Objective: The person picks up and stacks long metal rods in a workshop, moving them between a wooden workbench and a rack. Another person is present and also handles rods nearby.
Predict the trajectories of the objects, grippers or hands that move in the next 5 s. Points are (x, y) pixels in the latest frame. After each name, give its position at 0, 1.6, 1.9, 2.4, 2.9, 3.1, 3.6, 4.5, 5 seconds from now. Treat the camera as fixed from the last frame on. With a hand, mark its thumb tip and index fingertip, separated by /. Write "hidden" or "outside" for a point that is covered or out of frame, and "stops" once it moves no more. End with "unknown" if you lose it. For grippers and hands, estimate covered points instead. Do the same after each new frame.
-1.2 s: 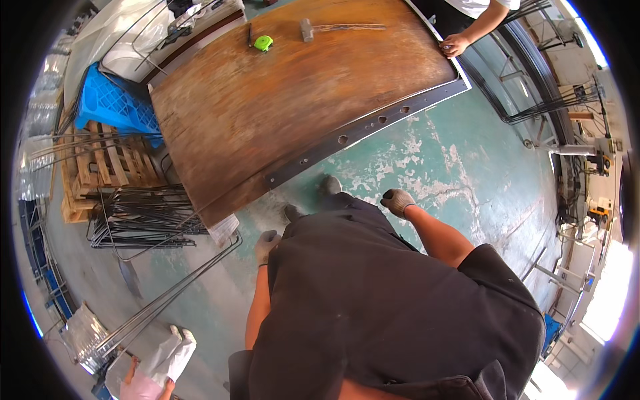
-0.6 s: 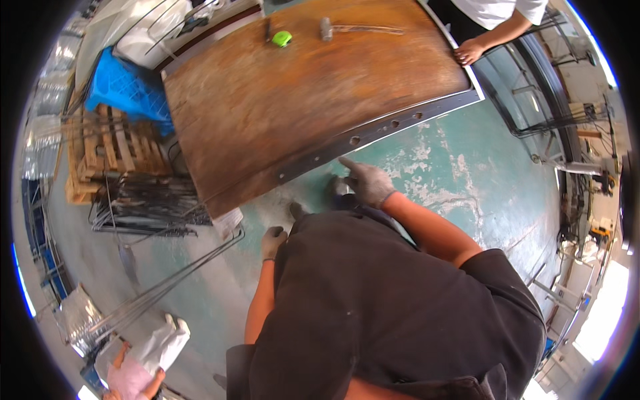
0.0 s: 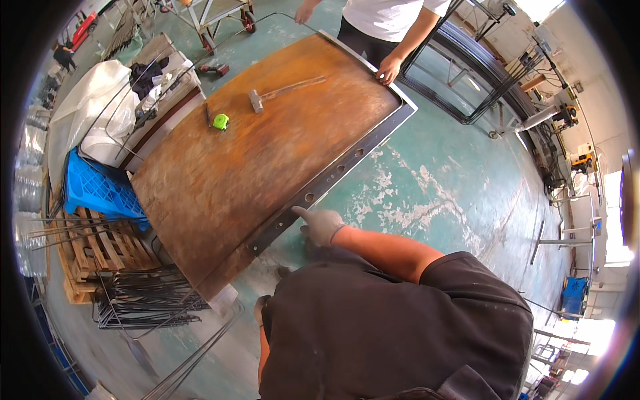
green tape measure: (220, 122) (220, 122) (220, 122) (220, 122) (220, 122) (220, 122) (220, 122) (258, 153) (297, 206)
left hand: (270, 299)/(268, 296) (267, 297)/(265, 294) (267, 296)/(265, 294) (269, 294)/(267, 294) (268, 289)/(265, 287) (261, 280)/(258, 278) (259, 277)/(256, 273) (252, 234)/(250, 228) (304, 219)/(304, 198)
right hand: (305, 229)/(297, 208) (307, 230)/(297, 210) (308, 232)/(300, 214) (314, 243)/(310, 230) (313, 248)/(308, 237) (299, 238)/(294, 226) (260, 174)/(253, 164) (252, 164)/(257, 163) (294, 191)/(292, 205)

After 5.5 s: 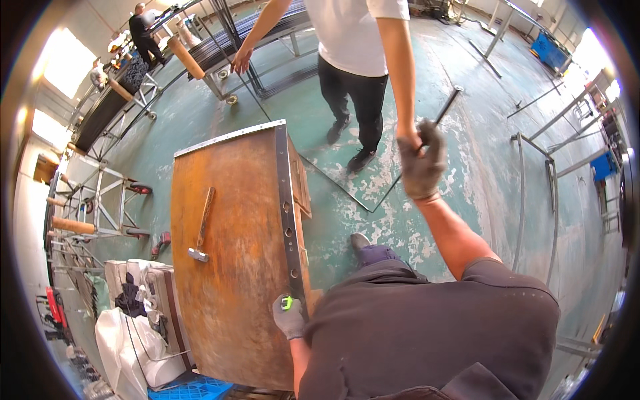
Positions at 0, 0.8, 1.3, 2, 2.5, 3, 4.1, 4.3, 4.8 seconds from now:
green tape measure: (287, 303) (269, 283) (272, 284) hidden hidden hidden hidden hidden hidden
U-shaped black metal rod: (325, 175) (356, 140) (376, 81) (312, 17) (314, 10) (311, 30) (288, 2) outside (284, 6)
left hand: (296, 301)/(285, 295) (275, 283)/(265, 281) (278, 284)/(269, 284) (262, 190)/(247, 191) (286, 70)/(280, 68) (264, 54)/(262, 52) (216, 39)/(215, 39) stops
right hand: (392, 148)/(414, 130) (391, 124)/(383, 125) (447, 70)/(427, 83) outside/(312, 8) (262, 15)/(260, 16) (277, 10)/(273, 2) outside stops

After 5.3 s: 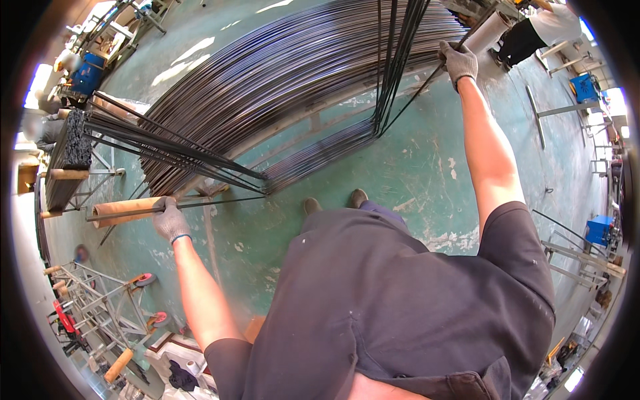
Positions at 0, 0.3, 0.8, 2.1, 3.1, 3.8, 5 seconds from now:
U-shaped black metal rod: (322, 168) (329, 162) (341, 159) hidden hidden hidden hidden
left hand: (169, 198)/(168, 199) (166, 185)/(164, 186) (204, 206)/(202, 206) (307, 208)/(305, 204) (308, 192)/(307, 189) (401, 163)/(397, 160) (516, 91)/(512, 91)
right hand: (441, 41)/(441, 47) (433, 34)/(437, 36) (419, 72)/(430, 66) (419, 222)/(419, 222) (421, 253)/(418, 258) (450, 217)/(447, 220) (526, 148)/(524, 153)

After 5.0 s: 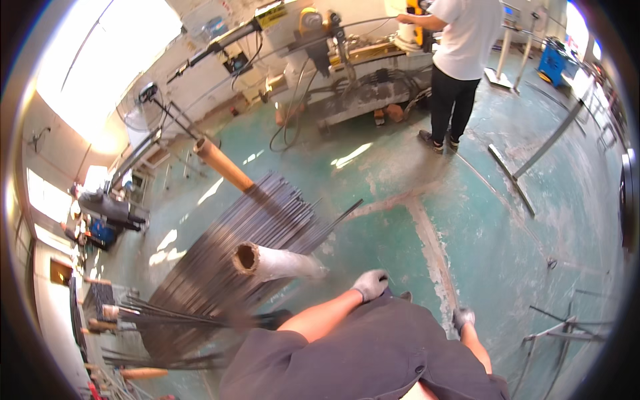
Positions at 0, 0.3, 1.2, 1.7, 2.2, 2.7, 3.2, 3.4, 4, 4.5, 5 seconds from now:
left hand: (385, 281)/(385, 277) (393, 225)/(392, 224) (304, 128)/(305, 129) (220, 129)/(222, 130) (173, 143)/(174, 145) (164, 142)/(166, 143) (164, 136)/(166, 135) (167, 137)/(166, 137) (176, 157)/(176, 157) (191, 161)/(190, 159) (195, 168)/(197, 167)
right hand: (455, 309)/(454, 316) (467, 220)/(467, 222) (390, 119)/(393, 122) (323, 108)/(327, 110) (269, 122)/(275, 123) (254, 143)/(256, 146) (234, 154)/(241, 156) (234, 157)/(242, 160) (237, 157)/(244, 160) (222, 188)/(227, 193) (227, 189)/(232, 194)

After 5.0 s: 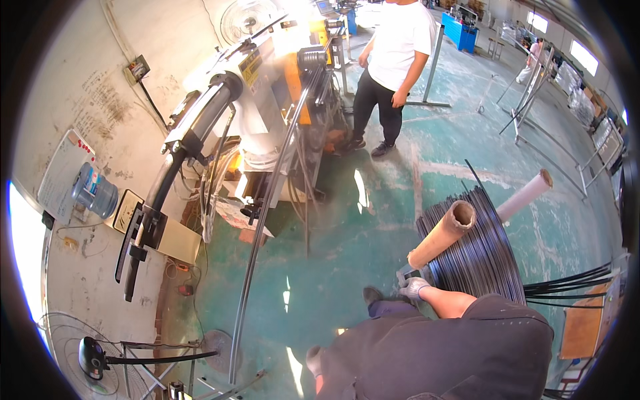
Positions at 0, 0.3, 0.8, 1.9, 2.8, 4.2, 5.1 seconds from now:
left hand: (321, 350)/(319, 347) (318, 350)/(313, 346) (318, 346)/(314, 343) (316, 336)/(313, 333) (345, 298)/(338, 293) (335, 240)/(334, 239) (336, 247)/(335, 244)
right hand: (402, 293)/(404, 291) (401, 291)/(404, 283) (398, 291)/(401, 288) (399, 292)/(402, 286) (372, 267)/(372, 265) (370, 238)/(373, 237) (374, 239)/(377, 239)

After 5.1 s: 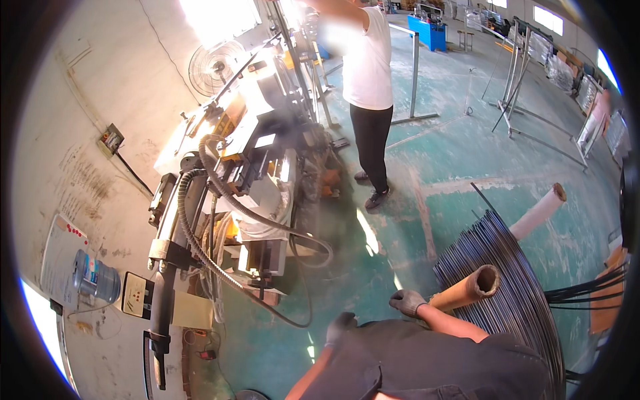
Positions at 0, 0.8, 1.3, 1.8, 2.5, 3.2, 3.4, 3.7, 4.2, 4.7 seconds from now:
left hand: (354, 321)/(352, 315) (350, 322)/(349, 316) (350, 302)/(349, 298) (389, 243)/(389, 241) (412, 180)/(415, 180) (417, 149)/(418, 151) (426, 155)/(428, 156) (444, 126)/(447, 127) (442, 125)/(445, 126) (438, 130)/(442, 130)
right hand: (391, 303)/(393, 300) (389, 306)/(393, 301) (389, 278)/(391, 278) (421, 245)/(421, 247) (441, 214)/(442, 218) (458, 179)/(457, 184) (465, 175)/(466, 179) (475, 139)/(479, 141) (476, 78)/(483, 71) (476, 80)/(483, 72)

